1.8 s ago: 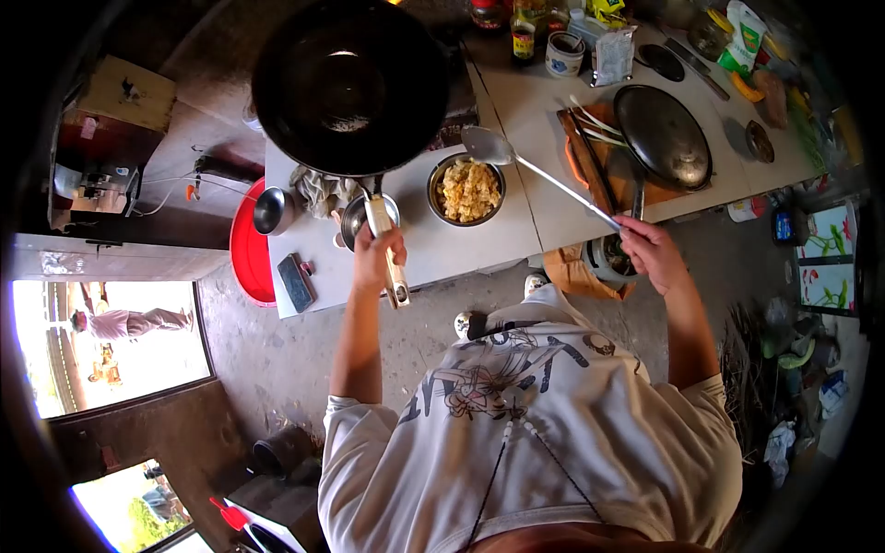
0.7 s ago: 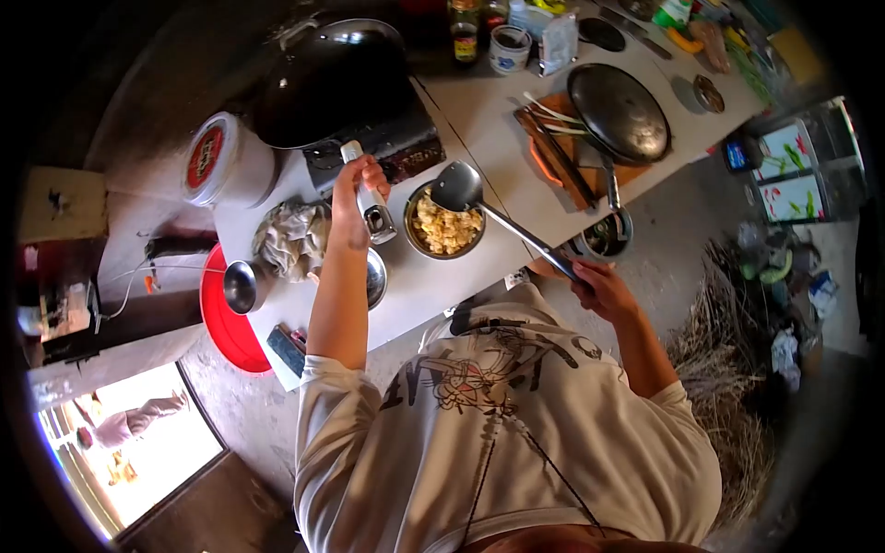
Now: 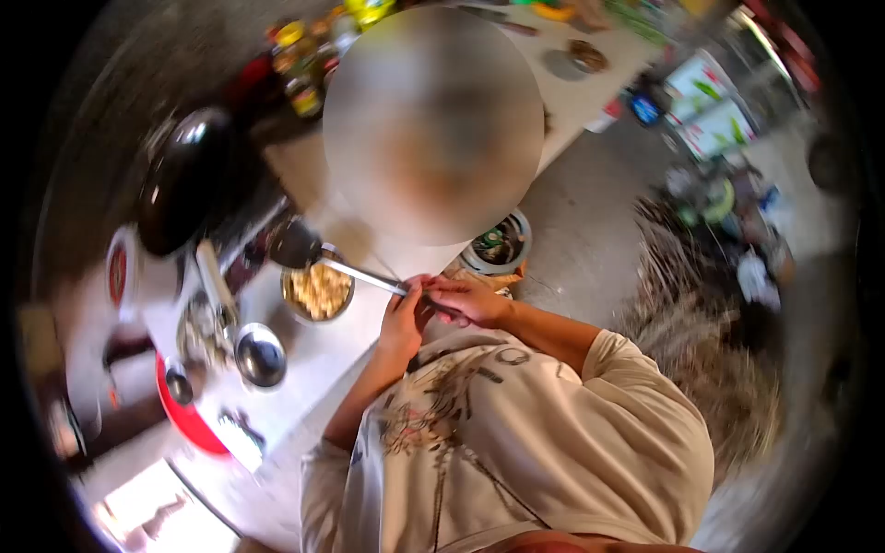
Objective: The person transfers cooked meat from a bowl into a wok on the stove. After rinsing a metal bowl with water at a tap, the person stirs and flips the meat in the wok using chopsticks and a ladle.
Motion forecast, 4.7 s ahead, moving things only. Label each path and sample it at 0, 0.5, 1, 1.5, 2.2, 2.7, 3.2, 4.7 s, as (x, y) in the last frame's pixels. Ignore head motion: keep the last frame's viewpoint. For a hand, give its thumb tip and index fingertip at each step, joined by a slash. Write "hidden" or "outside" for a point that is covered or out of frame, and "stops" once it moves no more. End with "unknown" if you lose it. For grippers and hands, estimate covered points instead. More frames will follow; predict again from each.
long-handled metal ladle: (348, 270) (401, 307) (345, 354) (306, 379) (355, 289) (470, 210) (516, 205) (286, 372)
pair of black chopsticks: (412, 179) (410, 173) (373, 220) (341, 272) (529, 140) (617, 80) (597, 77) (398, 202)
wide steel bowl: (585, 57) (585, 57) (585, 57) (585, 57) (585, 57) (585, 57) (583, 59) (374, 263)
left hand: (415, 285)/(426, 277) (423, 327)/(439, 315) (353, 379)/(381, 372) (323, 404)/(351, 402) (367, 343)/(386, 342) (488, 262)/(499, 250) (547, 248)/(550, 241) (307, 363)/(321, 345)
right hand: (436, 291)/(435, 308) (441, 202)/(434, 184) (419, 240)/(403, 222) (388, 281)/(366, 267) (521, 173)/(524, 182) (600, 78)/(596, 82) (586, 73)/(575, 76) (429, 264)/(442, 266)

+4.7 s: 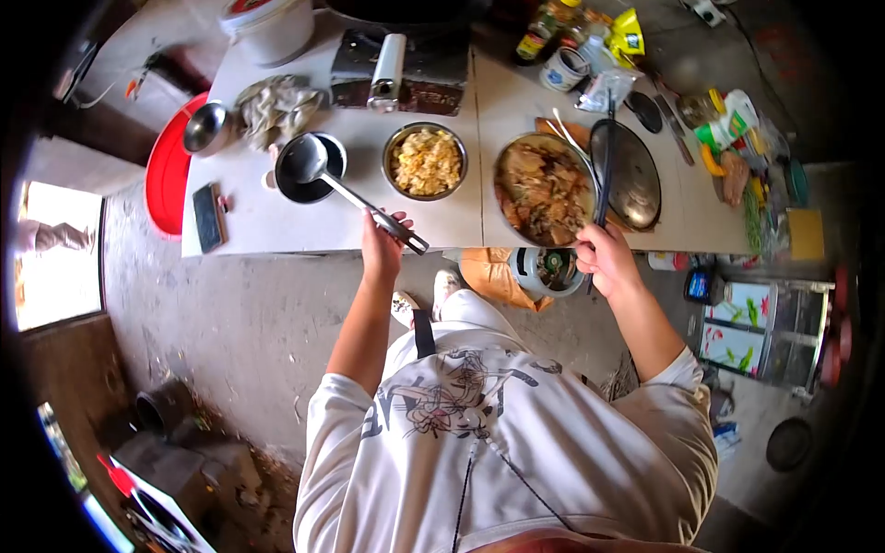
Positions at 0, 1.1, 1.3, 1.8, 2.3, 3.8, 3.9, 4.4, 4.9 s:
long-handled metal ladle: (353, 198) (376, 193) (383, 185) (405, 162) (365, 203) (394, 176) stops
pair of black chopsticks: (607, 173) (574, 65) (577, 68) (593, 76) (587, 73) (574, 69) (576, 62) (524, 4) outside
wide steel bowl: (545, 189) (528, 108) (528, 110) (538, 114) (532, 111) (523, 107) (523, 105) (448, 42) outside
left hand: (363, 210)/(386, 210) (410, 200)/(403, 194) (423, 196)/(419, 189) (441, 194)/(437, 192) (397, 233)/(392, 237) (465, 132)/(449, 127) (473, 111)/(446, 108) (382, 31)/(410, 21) outside
right hand: (580, 229)/(591, 237) (576, 138)/(588, 146) (576, 138)/(588, 144) (586, 141)/(600, 146) (580, 138)/(590, 143) (571, 134)/(585, 138) (575, 131)/(589, 135) (530, 75)/(543, 82) outside

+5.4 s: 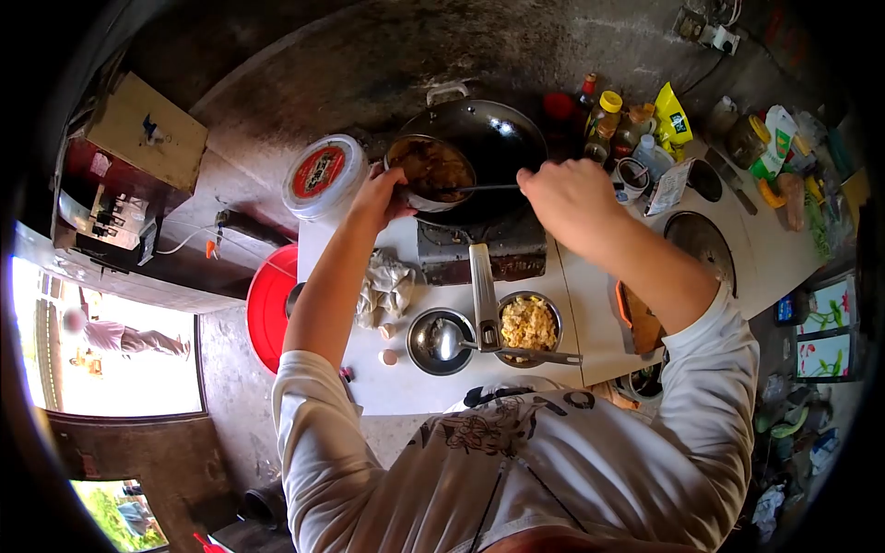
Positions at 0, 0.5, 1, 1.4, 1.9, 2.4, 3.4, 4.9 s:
pair of black chopsticks: (495, 187) (491, 181) (500, 189) (506, 192) (509, 186) (511, 177) (516, 167) (515, 143)
wide steel bowl: (429, 171) (431, 160) (424, 154) (429, 150) (437, 142) (455, 154) (468, 166) (453, 172)
left hand: (405, 176)/(402, 169) (407, 182)/(399, 162) (399, 182)/(398, 169) (397, 180)/(406, 166) (414, 189)/(397, 170) (434, 156)/(422, 134) (442, 159)/(437, 143) (431, 163)/(432, 147)
right hand: (541, 194)/(538, 188) (534, 193)/(523, 174) (538, 204)/(523, 182) (533, 208)/(530, 194) (533, 195)/(530, 185) (537, 184)/(531, 179) (546, 164)/(536, 160) (548, 149)/(545, 140)

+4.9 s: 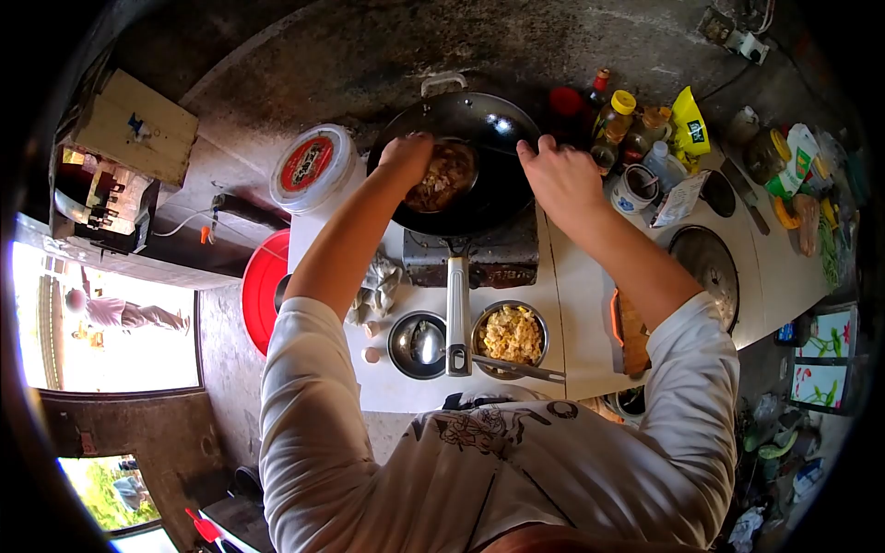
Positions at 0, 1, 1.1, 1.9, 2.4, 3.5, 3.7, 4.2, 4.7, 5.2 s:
pair of black chopsticks: (503, 151) (509, 144) (509, 145) (521, 161) (538, 170) (485, 161) (504, 195) (527, 196) (457, 199) (463, 176)
wide steel bowl: (440, 174) (445, 173) (445, 172) (453, 151) (439, 99) (413, 81) (408, 87) (372, 130) (405, 160) (439, 147)
left hand: (416, 164)/(419, 145) (425, 153)/(427, 145) (423, 153)/(427, 144) (431, 137)/(436, 117) (403, 92)/(395, 73) (358, 111)/(333, 78) (357, 119)/(331, 86) (350, 173)/(352, 161) (372, 189)/(371, 173) (409, 171)/(393, 156)
right hand: (540, 160)/(538, 149) (547, 139)/(543, 140) (552, 142)/(547, 143) (580, 164)/(562, 150) (593, 184)/(575, 165) (533, 203)/(526, 180) (543, 220)/(535, 200) (580, 222)/(572, 209) (519, 234)/(508, 209) (528, 220)/(521, 197)

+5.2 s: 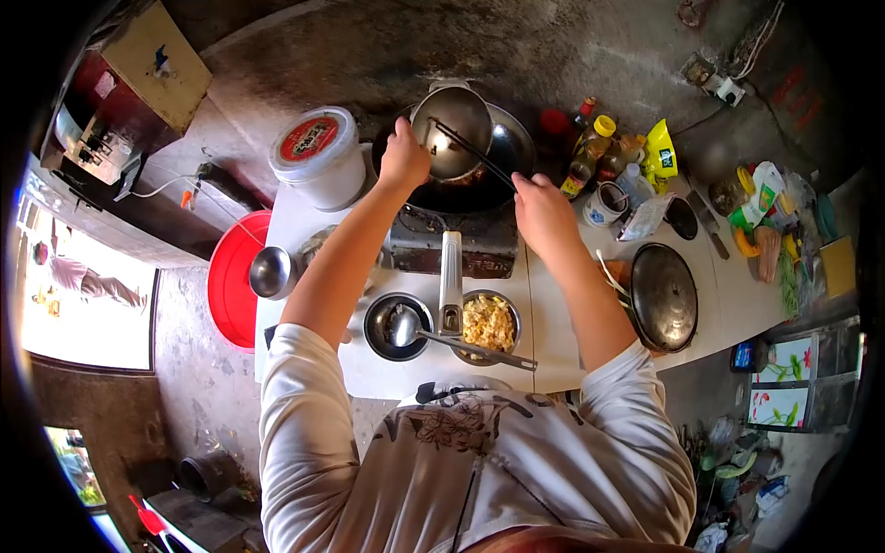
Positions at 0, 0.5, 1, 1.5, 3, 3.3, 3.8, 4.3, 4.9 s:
pair of black chopsticks: (476, 153) (504, 170) (523, 195) (512, 202) (498, 210) (516, 209) (516, 192) (508, 167) (473, 167)
wide steel bowl: (451, 133) (451, 111) (300, 262) (324, 373) (315, 362) stops
left hand: (422, 148)/(409, 134) (413, 118)/(410, 81) (291, 296)/(295, 296) (328, 402)/(325, 396) (382, 387)/(394, 392) (391, 385)/(403, 390) (387, 385)/(400, 388) (375, 375)/(388, 379) (368, 375)/(380, 379)
right hand: (526, 196)/(521, 178) (539, 200)/(534, 185) (559, 225)/(556, 208) (548, 230)/(546, 213) (507, 207)/(511, 204) (526, 206)/(530, 190) (499, 176)/(503, 201) (505, 150)/(507, 160) (461, 156)/(473, 162)

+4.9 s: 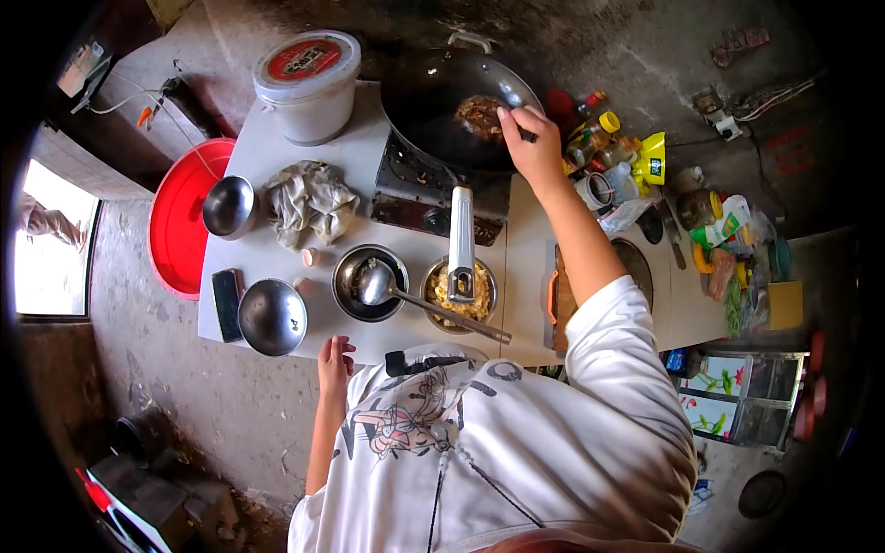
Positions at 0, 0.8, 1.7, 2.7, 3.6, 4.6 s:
pair of black chopsticks: (512, 127) (505, 108) (531, 104) (505, 171) (453, 184) (119, 214)
wide steel bowl: (272, 317) (272, 317) (272, 317) (272, 317) (217, 366) (113, 243)
right hand: (504, 112)/(513, 121) (493, 97)/(493, 105) (536, 86)/(538, 98) (495, 162)/(502, 164) (472, 191)/(476, 181) (121, 152)/(125, 160)

